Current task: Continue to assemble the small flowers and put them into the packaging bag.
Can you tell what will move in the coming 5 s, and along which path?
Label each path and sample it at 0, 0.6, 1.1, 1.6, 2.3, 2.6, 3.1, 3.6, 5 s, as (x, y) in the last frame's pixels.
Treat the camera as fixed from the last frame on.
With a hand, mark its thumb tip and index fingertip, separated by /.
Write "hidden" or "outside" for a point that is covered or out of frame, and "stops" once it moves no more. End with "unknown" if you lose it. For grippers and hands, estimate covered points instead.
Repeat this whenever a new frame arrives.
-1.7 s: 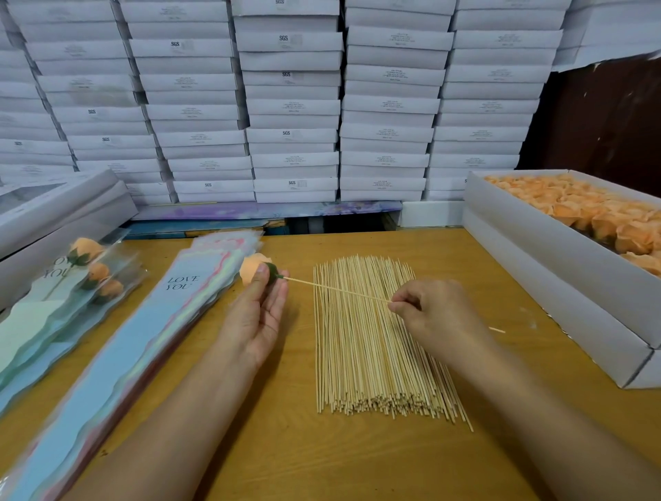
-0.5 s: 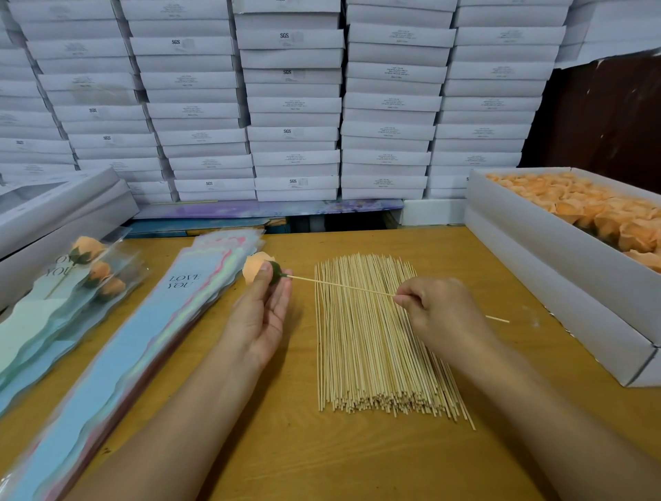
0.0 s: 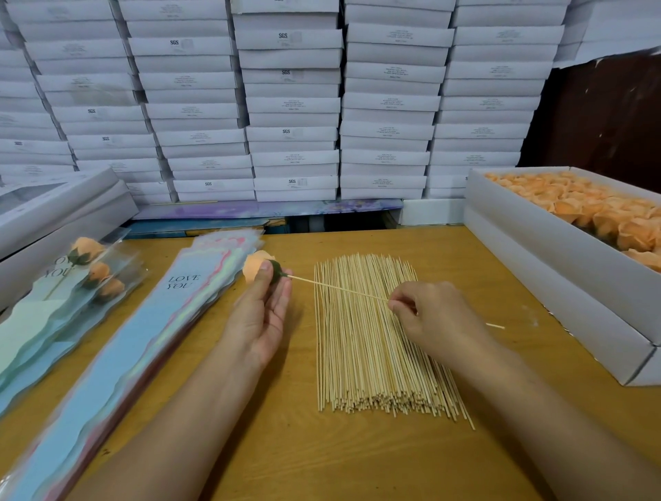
orange rose head: (260, 268) (287, 266) (340, 222) (386, 213) (392, 207) (391, 206) (392, 207) (390, 202) (392, 195)
bamboo stick: (390, 301) (409, 374) (369, 361) (373, 343) (378, 338) (378, 338) (379, 339) (378, 337) (367, 338)
blue LOVE YOU packaging sleeve: (129, 356) (129, 356) (129, 356) (129, 356) (174, 294) (148, 321) (143, 322) (242, 351) (338, 383)
left hand: (274, 267)/(282, 268) (297, 268)/(308, 273) (296, 269)/(308, 279) (292, 283)/(301, 281) (173, 292)/(159, 286) (167, 299)/(138, 299) (153, 300)/(141, 307) (271, 291)/(270, 283) (343, 298)/(349, 305)
right hand: (388, 299)/(383, 300) (370, 347)/(371, 350) (358, 335)/(350, 328) (373, 307)/(367, 300) (375, 301)/(370, 296) (376, 301)/(371, 296) (378, 302)/(372, 297) (373, 301)/(369, 294) (366, 300)/(362, 295)

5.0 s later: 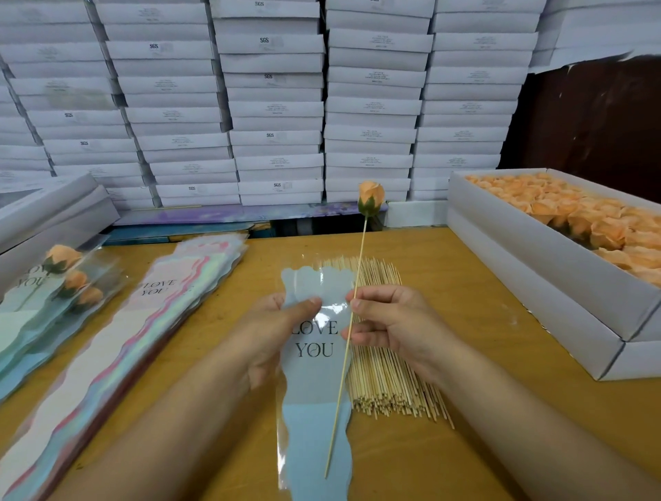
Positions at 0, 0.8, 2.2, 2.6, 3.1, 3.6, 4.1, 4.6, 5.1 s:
orange rose head: (371, 198) (368, 194) (356, 135) (325, 155) (336, 176) (335, 209) (343, 222) (333, 246) (328, 272)
bamboo stick: (348, 341) (360, 335) (346, 245) (322, 284) (330, 310) (323, 324) (325, 344) (320, 366) (314, 386)
blue LOVE YOU packaging sleeve: (315, 387) (298, 391) (294, 404) (295, 400) (305, 403) (298, 400) (303, 401) (297, 403) (295, 402)
left hand: (324, 301)/(329, 309) (331, 324)/(324, 313) (329, 337)/(324, 325) (326, 325)/(321, 321) (335, 336)/(328, 325) (325, 324)/(322, 316) (338, 329)/(313, 317) (329, 330)/(321, 319) (327, 330)/(319, 319)
right hand: (347, 303)/(343, 299) (355, 298)/(351, 293) (346, 221)/(345, 220) (313, 264)/(315, 262) (326, 225)/(325, 229) (324, 254)/(325, 256) (329, 247)/(331, 250) (334, 236)/(343, 250) (336, 229)/(327, 256)

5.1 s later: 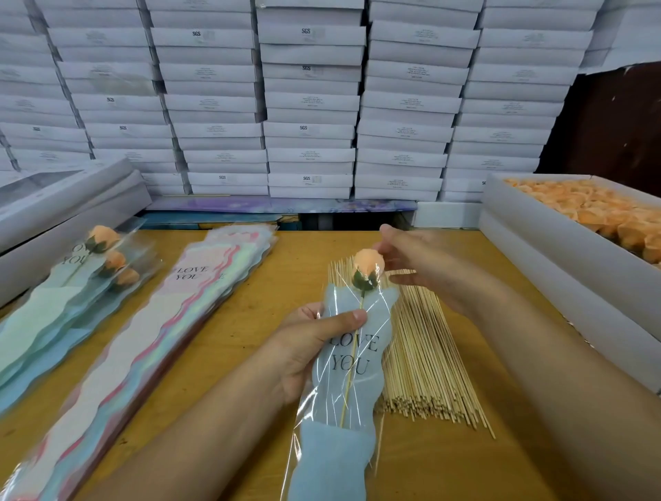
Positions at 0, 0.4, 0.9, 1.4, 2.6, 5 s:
orange rose head: (368, 269) (361, 287) (360, 303) (361, 304) (368, 278) hidden
bamboo stick: (349, 382) (347, 392) (345, 396) (348, 398) (367, 349) hidden
blue LOVE YOU packaging sleeve: (342, 398) (343, 397) (341, 396) (343, 395) (360, 377) hidden
left hand: (370, 327)/(355, 316) (363, 318)/(364, 316) (358, 308)/(359, 310) stops
right hand: (379, 226)/(367, 253) (368, 237)/(358, 272) (355, 262)/(364, 282) (350, 255)/(355, 291) (359, 299)/(358, 294) (421, 275)/(415, 273)

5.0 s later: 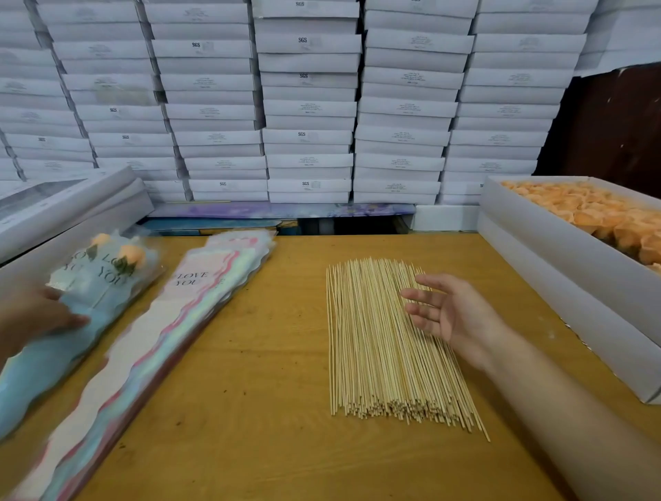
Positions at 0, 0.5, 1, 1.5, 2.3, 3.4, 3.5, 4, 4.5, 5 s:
right hand: (416, 278)/(410, 276) (417, 279)/(411, 276) (419, 278)/(412, 275) (422, 282)/(416, 276) (419, 303)/(411, 297) unknown

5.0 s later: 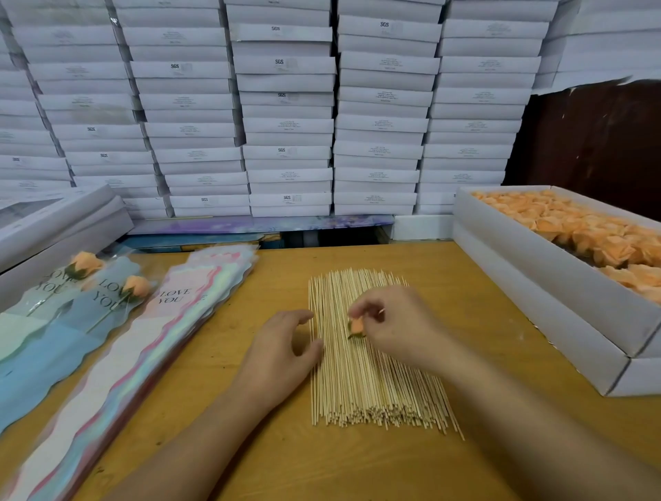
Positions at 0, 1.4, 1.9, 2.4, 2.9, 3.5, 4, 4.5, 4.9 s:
orange rose head: (357, 325) (303, 303) (291, 298) (288, 298) (288, 299) (287, 298) (277, 288) (274, 278) (272, 279)
bamboo stick: hidden hidden hidden hidden (415, 330) (401, 312) (389, 321) (380, 352) (381, 358)
left hand: (323, 338)/(315, 306) (316, 317)/(316, 310) (303, 309)/(305, 305) (298, 308)/(306, 308) (299, 307)/(308, 310) (296, 307)/(305, 307) (287, 294)/(298, 298) (283, 282)/(293, 287) (281, 282)/(291, 287)
right hand: (360, 317)/(344, 317) (404, 289)/(393, 276) (396, 324)/(409, 333) (403, 327)/(414, 341) (411, 315)/(413, 328) (393, 312)/(385, 300) (386, 329)/(377, 316) (384, 362)/(371, 354) (384, 366)/(371, 361)

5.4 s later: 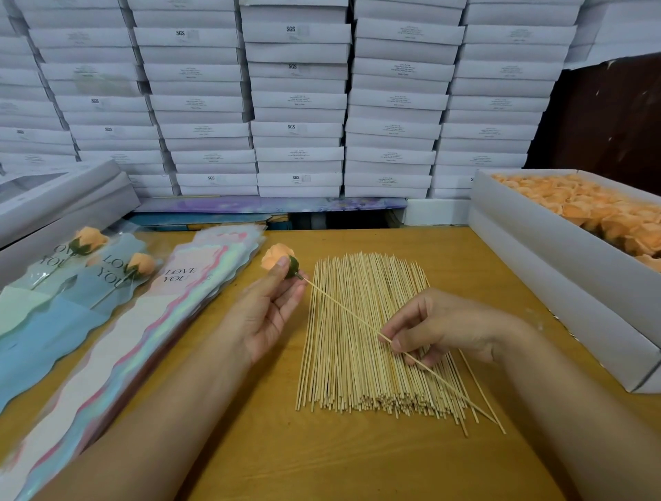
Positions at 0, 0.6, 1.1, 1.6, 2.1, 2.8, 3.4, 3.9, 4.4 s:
orange rose head: (279, 259) (279, 260) (285, 262) (274, 262) (253, 259) (257, 262) stops
bamboo stick: (393, 343) (393, 344) (395, 344) (389, 332) (385, 310) stops
left hand: (288, 264)/(298, 267) (288, 264)/(298, 268) (295, 267)/(305, 271) (287, 265)/(294, 268) (265, 258)/(274, 261) (270, 261)/(278, 265) stops
right hand: (394, 352)/(381, 345) (394, 352)/(381, 346) (394, 352)/(381, 345) (384, 336)/(372, 323) (377, 318)/(384, 309) (381, 311)/(387, 320) (383, 312)/(388, 323) (379, 310)/(378, 311) (380, 309)/(379, 316)

